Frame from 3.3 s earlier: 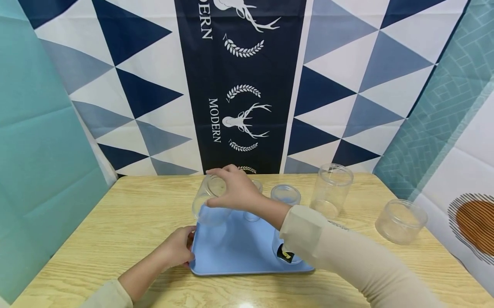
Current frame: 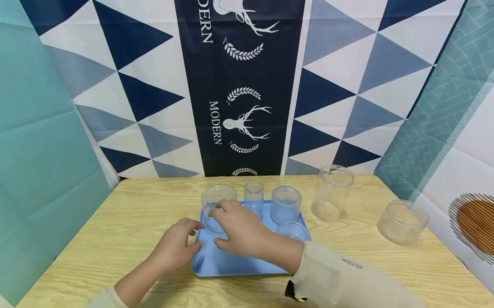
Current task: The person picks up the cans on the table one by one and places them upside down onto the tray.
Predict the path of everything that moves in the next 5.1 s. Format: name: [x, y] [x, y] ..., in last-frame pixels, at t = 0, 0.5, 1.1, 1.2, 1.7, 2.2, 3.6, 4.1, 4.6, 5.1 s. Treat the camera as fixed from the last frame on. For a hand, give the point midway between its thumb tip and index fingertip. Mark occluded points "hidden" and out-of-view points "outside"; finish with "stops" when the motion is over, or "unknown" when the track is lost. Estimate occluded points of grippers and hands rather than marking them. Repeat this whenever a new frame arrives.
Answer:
left hand: [212, 236] [220, 233] [230, 238] [233, 238] [243, 240] [252, 234] [277, 220] [283, 217] [283, 213] [287, 208]
right hand: [219, 229] [234, 230] [256, 235] [259, 237] [281, 233] [302, 220] [340, 182] [336, 177] [332, 178] [332, 181]

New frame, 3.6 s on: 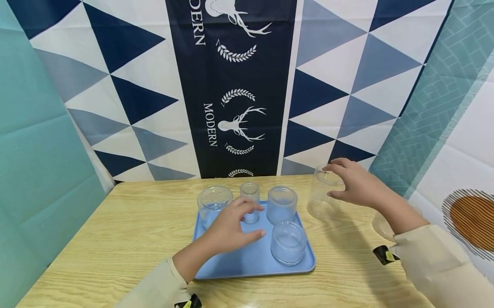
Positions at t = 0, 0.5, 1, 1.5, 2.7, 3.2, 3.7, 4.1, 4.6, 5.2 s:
tall clear plastic can: [326, 193] [326, 193] [327, 193] [327, 194] [330, 203] [336, 201] [336, 201] [325, 201] [314, 202] [306, 204]
left hand: [273, 221] [279, 217] [279, 214] [283, 209] [290, 206] [290, 203] [287, 194] [283, 191] [286, 194] [284, 197]
right hand: [334, 182] [331, 177] [327, 178] [327, 181] [338, 189] [352, 189] [357, 190] [358, 190] [353, 194] [346, 199]

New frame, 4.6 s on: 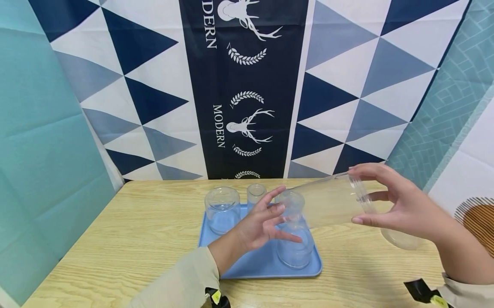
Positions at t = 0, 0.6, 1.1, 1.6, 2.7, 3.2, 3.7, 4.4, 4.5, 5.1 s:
tall clear plastic can: [324, 202] [317, 203] [309, 202] [298, 204] [262, 218] [252, 218] [246, 222] [240, 228] [241, 229] [249, 231]
left hand: [294, 196] [292, 198] [284, 196] [274, 197] [244, 202] [231, 201] [228, 201] [238, 207] [241, 207] [260, 213]
right hand: [363, 197] [355, 202] [363, 189] [362, 190] [342, 215] [333, 225] [325, 231] [322, 240] stops

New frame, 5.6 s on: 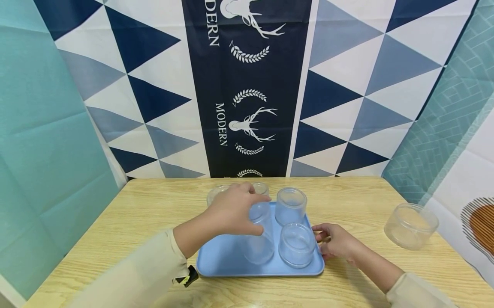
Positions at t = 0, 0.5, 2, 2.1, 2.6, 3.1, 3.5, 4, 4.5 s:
left hand: [274, 215] [282, 216] [280, 214] [282, 216] [299, 230] [320, 244] [330, 252] [341, 256] [355, 263]
right hand: [324, 241] [324, 241] [328, 247] [327, 247] [333, 244] [353, 236] [367, 233] [391, 226] [405, 226]

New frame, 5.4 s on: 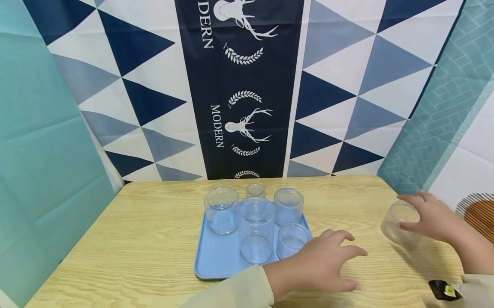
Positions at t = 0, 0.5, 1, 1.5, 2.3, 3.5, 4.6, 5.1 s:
wide clear plastic can: [405, 225] [405, 226] [401, 227] [391, 227] [386, 225] [364, 230] [355, 232] [341, 223]
left hand: [372, 270] [381, 265] [382, 257] [380, 249] [362, 228] [352, 216] [341, 214] [326, 207]
right hand: [407, 213] [405, 213] [402, 215] [395, 217] [395, 219] [387, 231] [393, 202] unknown

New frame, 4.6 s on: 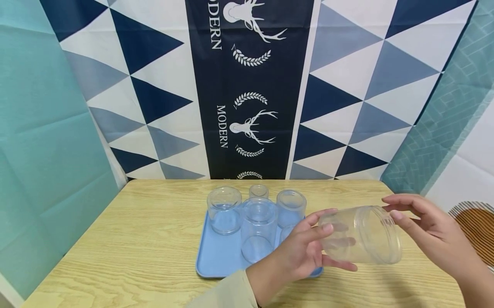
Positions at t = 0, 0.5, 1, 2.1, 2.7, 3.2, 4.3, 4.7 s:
wide clear plastic can: [360, 235] [347, 226] [326, 214] [274, 206] [239, 203] [209, 200] [202, 224] [209, 233]
left hand: [345, 217] [331, 210] [312, 199] [262, 191] [231, 189] [202, 187] [210, 213] [221, 223]

